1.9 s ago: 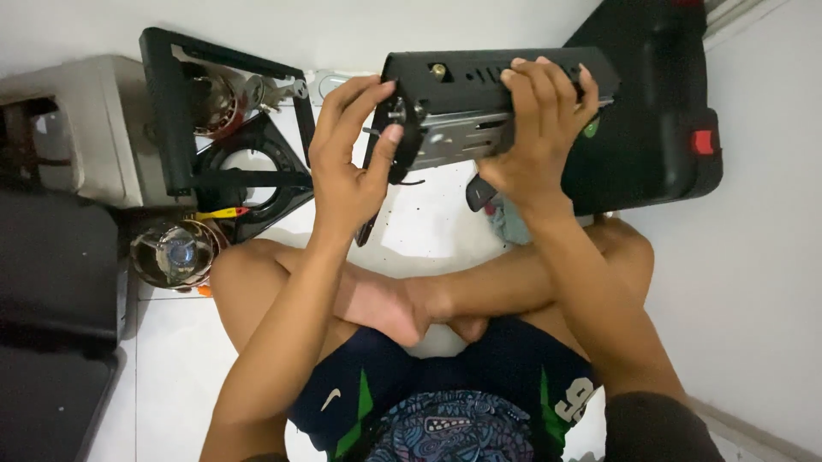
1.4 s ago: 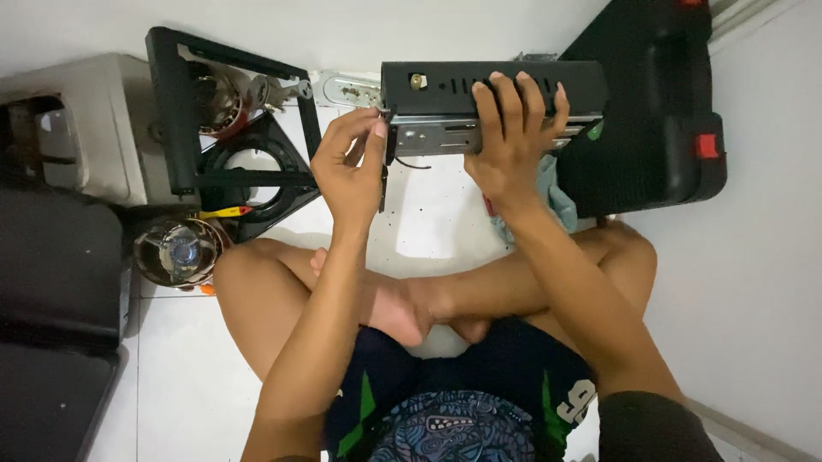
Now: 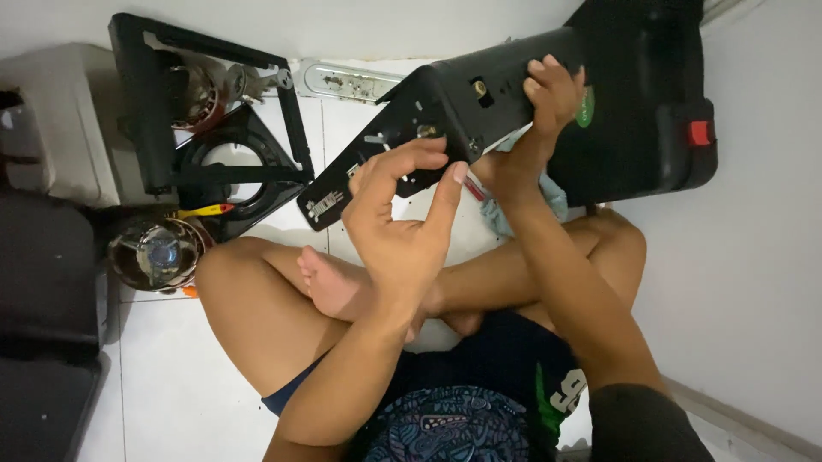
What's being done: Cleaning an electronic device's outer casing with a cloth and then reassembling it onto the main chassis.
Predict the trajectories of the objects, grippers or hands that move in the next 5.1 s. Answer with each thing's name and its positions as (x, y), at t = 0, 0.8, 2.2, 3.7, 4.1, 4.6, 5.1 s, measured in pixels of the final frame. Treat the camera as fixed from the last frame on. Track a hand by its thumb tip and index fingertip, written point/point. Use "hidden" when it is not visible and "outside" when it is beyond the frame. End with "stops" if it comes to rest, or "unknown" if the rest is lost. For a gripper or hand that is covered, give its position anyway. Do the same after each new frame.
black portable gas stove body: (465, 113) (449, 119) (478, 114) (456, 111) (452, 112) (451, 108) (458, 109)
left hand: (460, 175)/(441, 164) (479, 182)/(447, 156) (371, 147)/(368, 138) (330, 110)/(311, 103) (329, 98)/(312, 98) (324, 88)/(314, 83) (331, 100)/(315, 100)
right hand: (457, 116)/(524, 90) (454, 125)/(506, 91) (466, 125)/(468, 98) (458, 113)/(439, 87) stops

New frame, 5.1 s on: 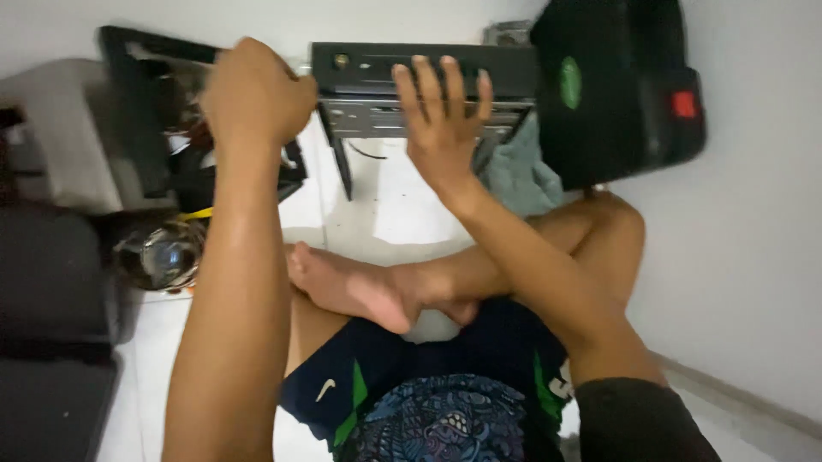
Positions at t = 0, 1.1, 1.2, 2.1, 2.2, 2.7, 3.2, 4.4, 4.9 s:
black portable gas stove body: (421, 92) (430, 94) (435, 98) (425, 157) (424, 157) (411, 157) (413, 156) (410, 141) (398, 151)
left hand: (295, 89)/(280, 91) (332, 133)/(340, 129) (335, 133)/(340, 119) (432, 177)/(443, 156) (441, 188)/(453, 169) (432, 209)/(438, 196) (420, 201)/(413, 151) (438, 213)/(377, 133) (427, 214)/(366, 143)
right hand: (419, 96)/(400, 68) (429, 113)/(428, 79) (434, 105)/(443, 71) (415, 141)/(439, 92) (410, 137)/(438, 99) (403, 162)/(419, 115) (407, 165)/(429, 108) (402, 163)/(428, 112) (390, 177)/(412, 119)

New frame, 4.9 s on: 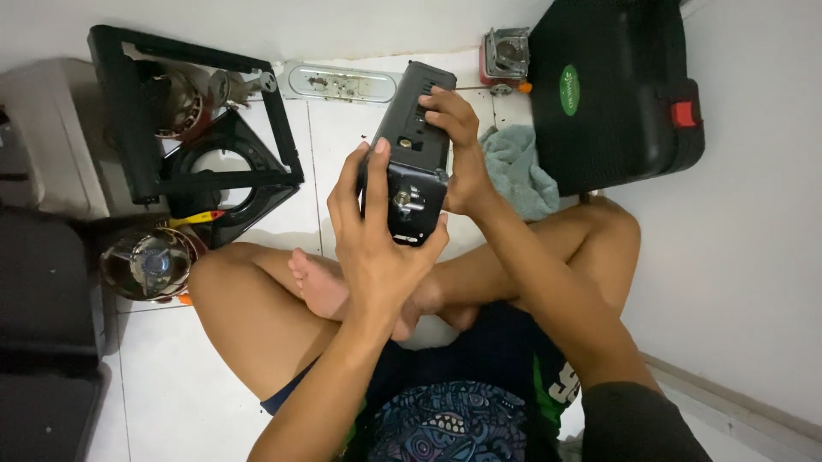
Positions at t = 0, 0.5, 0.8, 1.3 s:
left hand: (441, 217)/(382, 146) (444, 221)/(376, 148) (446, 221)/(374, 150) (468, 248)/(345, 169)
right hand: (400, 177)/(426, 119) (399, 182)/(423, 122) (400, 182)/(420, 123) (401, 181)/(415, 132)

